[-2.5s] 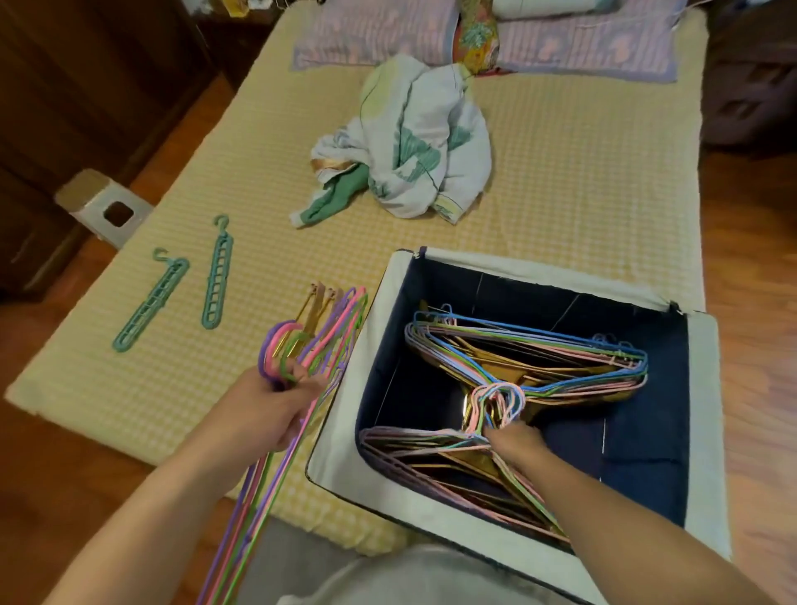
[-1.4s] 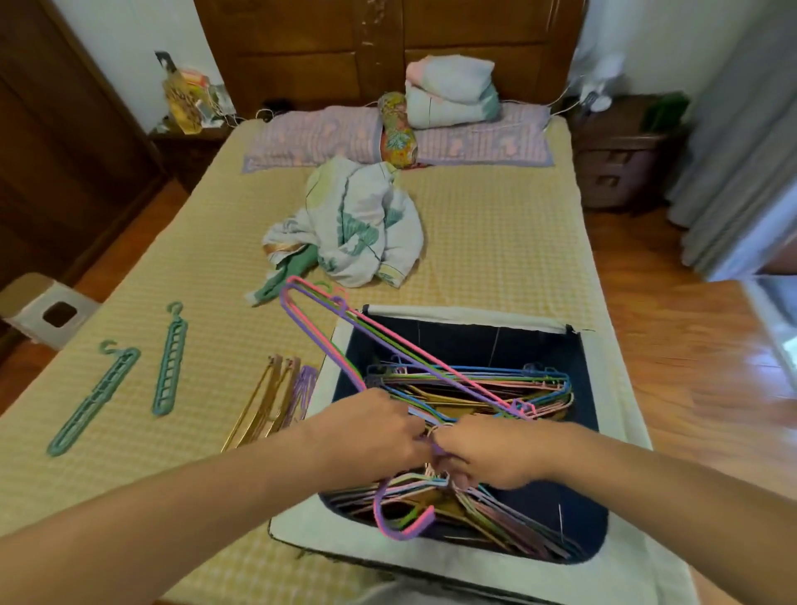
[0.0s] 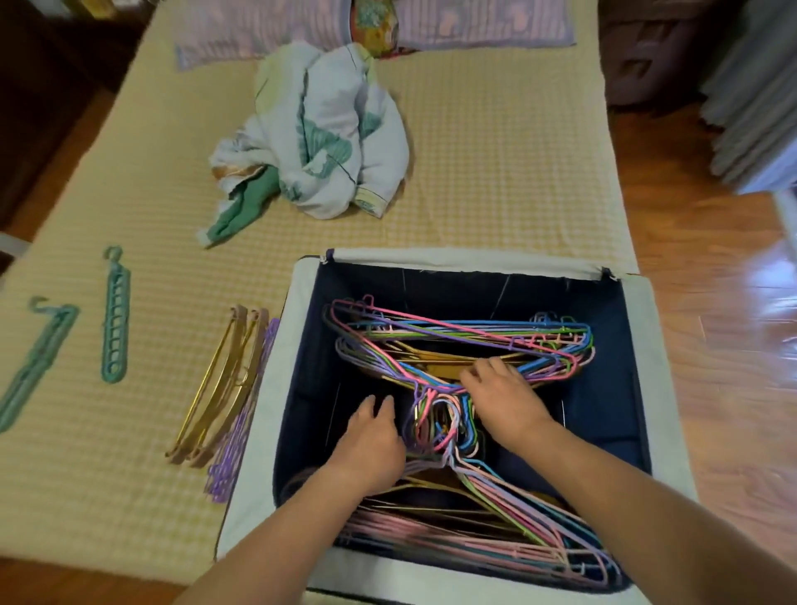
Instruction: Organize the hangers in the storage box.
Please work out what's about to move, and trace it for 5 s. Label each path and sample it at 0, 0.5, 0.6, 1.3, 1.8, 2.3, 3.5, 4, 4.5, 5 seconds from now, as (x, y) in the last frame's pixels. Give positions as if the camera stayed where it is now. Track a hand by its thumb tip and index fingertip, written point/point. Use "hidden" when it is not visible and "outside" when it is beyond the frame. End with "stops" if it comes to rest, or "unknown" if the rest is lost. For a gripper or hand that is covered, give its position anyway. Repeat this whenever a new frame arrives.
bunch of multicolored hangers: (448, 349) (453, 333) (456, 330) (497, 335) stops
bunch of purple hangers: (243, 418) (243, 418) (243, 418) (243, 418) (243, 418) (239, 404) outside (220, 337) (390, 398) (366, 395)
gold metal hanger: (230, 389) (230, 389) (230, 389) (230, 389) (230, 389) (175, 387) (155, 366) stops
gold metal hanger: (208, 384) (208, 384) (208, 384) (208, 384) (208, 384) (215, 373) (146, 365) stops
left hand: (397, 434)/(386, 388) (275, 530)/(283, 480) (238, 548)/(248, 496) outside outside (175, 447)/(183, 451) outside (18, 399)/(66, 322) (201, 480)/(214, 432) (170, 488)/(181, 450)
right hand: (489, 402)/(463, 372) (492, 381)/(482, 363) (468, 394)/(458, 367) (22, 551)/(41, 547) (156, 488)/(174, 484) (238, 404)/(263, 410) outside (307, 362)/(324, 363) (446, 407)/(441, 435) (397, 389)/(393, 401)

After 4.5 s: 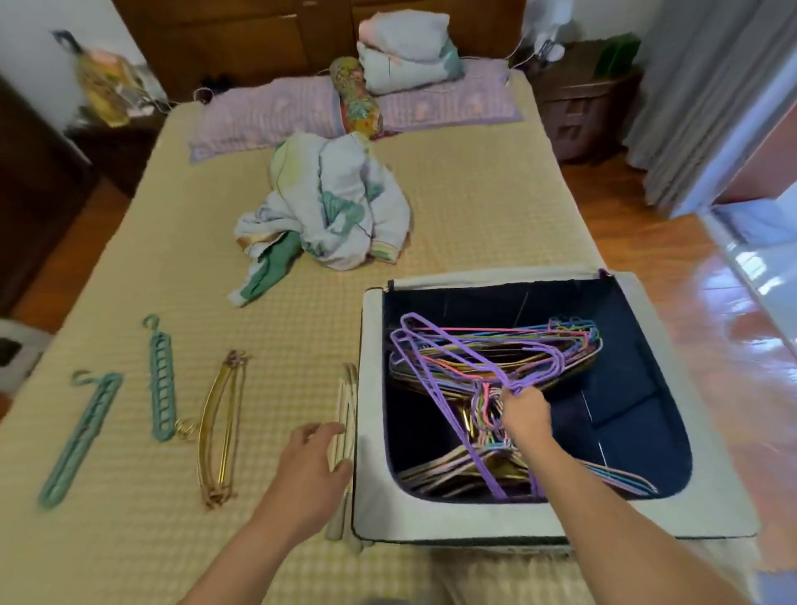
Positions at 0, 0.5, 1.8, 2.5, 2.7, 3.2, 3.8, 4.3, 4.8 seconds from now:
bunch of purple hangers: (463, 387) (432, 399) (444, 399) stops
bunch of white hangers: (345, 443) (345, 443) (357, 444) (279, 470) (197, 473) (355, 393) (499, 398) (512, 345) (553, 393)
left hand: (346, 454)/(344, 421) (320, 467)/(317, 441) (362, 448)/(347, 435) (279, 452)/(283, 459) (203, 444)/(212, 441) (340, 407)/(325, 418) (591, 344)/(602, 321) (485, 307)/(484, 286) (421, 469)/(396, 436)
right hand: (507, 389)/(511, 408) (457, 389)/(454, 401) (337, 350)/(315, 351) (333, 355)/(320, 355) (225, 446)/(230, 440) (297, 356)/(286, 350) (515, 377)/(471, 355) (504, 327)/(498, 319) (522, 402)/(519, 403)

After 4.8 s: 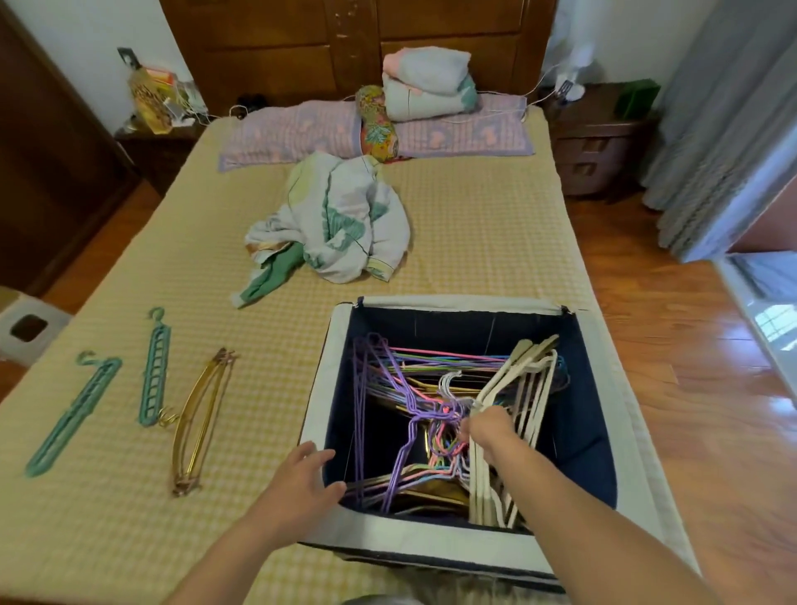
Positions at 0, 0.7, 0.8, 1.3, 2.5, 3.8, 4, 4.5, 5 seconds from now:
bunch of white hangers: (511, 424) (546, 421) (546, 411) stops
gold metal hanger: (203, 422) (203, 422) (203, 422) (203, 422) (178, 393) (445, 370) stops
gold metal hanger: (194, 419) (194, 419) (194, 419) (194, 419) (161, 393) (256, 378) (266, 377) (436, 406) (450, 496)
left hand: (346, 477)/(333, 444) (339, 483)/(336, 455) (334, 478)/(335, 453) (198, 495)/(211, 490) (130, 426)/(142, 420) (237, 450)/(258, 437) (244, 450)/(266, 440) (426, 409)/(429, 394) (259, 464)/(264, 446)
right hand: (466, 427)/(463, 428) (504, 447)/(515, 444) (501, 440)/(526, 427) (228, 394)/(228, 385) (138, 435)/(135, 429) (473, 392)/(468, 381) (458, 394)/(454, 365) (466, 422)/(448, 391) (476, 486)/(474, 486)

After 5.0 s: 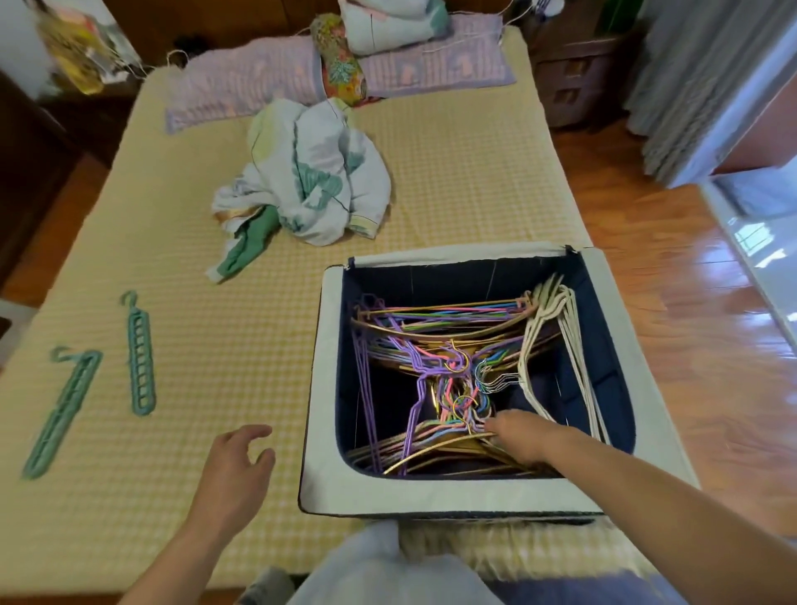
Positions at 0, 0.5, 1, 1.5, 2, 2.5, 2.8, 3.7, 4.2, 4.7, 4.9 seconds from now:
teal multi-slot hanger: (141, 361) (141, 361) (141, 361) (125, 357) (133, 432) (143, 469) (394, 426) (443, 327) (484, 317) (490, 320) (490, 320)
teal multi-slot hanger: (62, 413) (62, 413) (62, 413) (60, 404) (79, 463) (78, 468) (153, 419) (284, 381) (412, 400) (493, 447) (487, 453)
left hand: (269, 445)/(272, 426) (246, 442)/(252, 427) (79, 510)/(90, 502) (53, 445)/(20, 440) (72, 501)/(76, 501) (87, 558)/(86, 529) (136, 523)/(139, 493) (281, 475)/(252, 435) (373, 457)/(351, 405) (422, 454)/(441, 414) (440, 463)/(437, 424)
right hand: (492, 437)/(489, 436) (378, 379)/(371, 368) (101, 414)/(111, 413) (113, 405)/(143, 372) (143, 479)/(155, 466) (180, 562)/(203, 518) (456, 515)/(494, 457) (498, 342)/(488, 300) (527, 312)/(516, 302) (545, 421)/(550, 425) (541, 419)/(553, 422)

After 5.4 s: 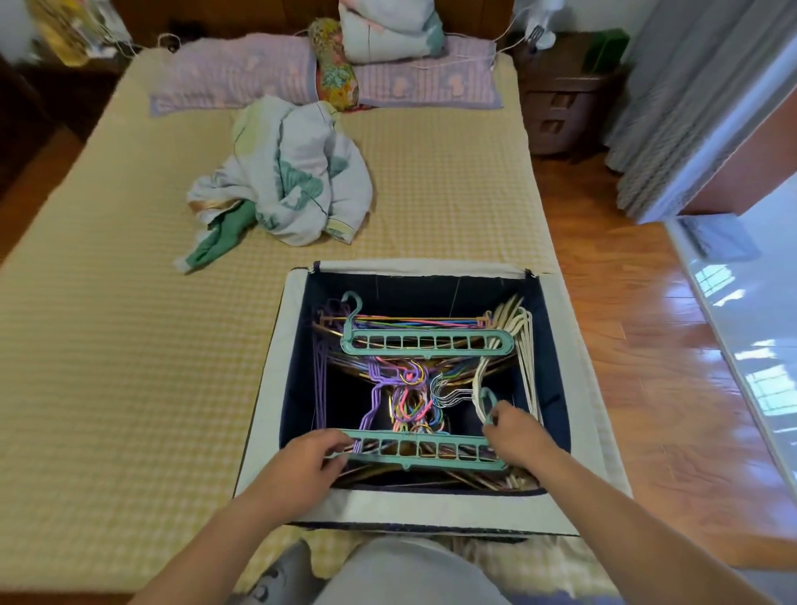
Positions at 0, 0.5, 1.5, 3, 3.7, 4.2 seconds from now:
navy fabric storage box with white zip lid: (423, 389) (423, 389) (432, 383) (419, 397) (407, 384) (408, 391)
left hand: (347, 451)/(357, 437) (278, 422)/(294, 410) (304, 335)/(320, 343) (293, 434)/(285, 446) (255, 421)/(244, 438) (257, 422)/(245, 440)
right hand: (485, 422)/(492, 414) (496, 271)/(494, 262) (536, 371)/(515, 387) (520, 489)/(528, 501) (307, 268)/(319, 275) (280, 408)/(281, 419)

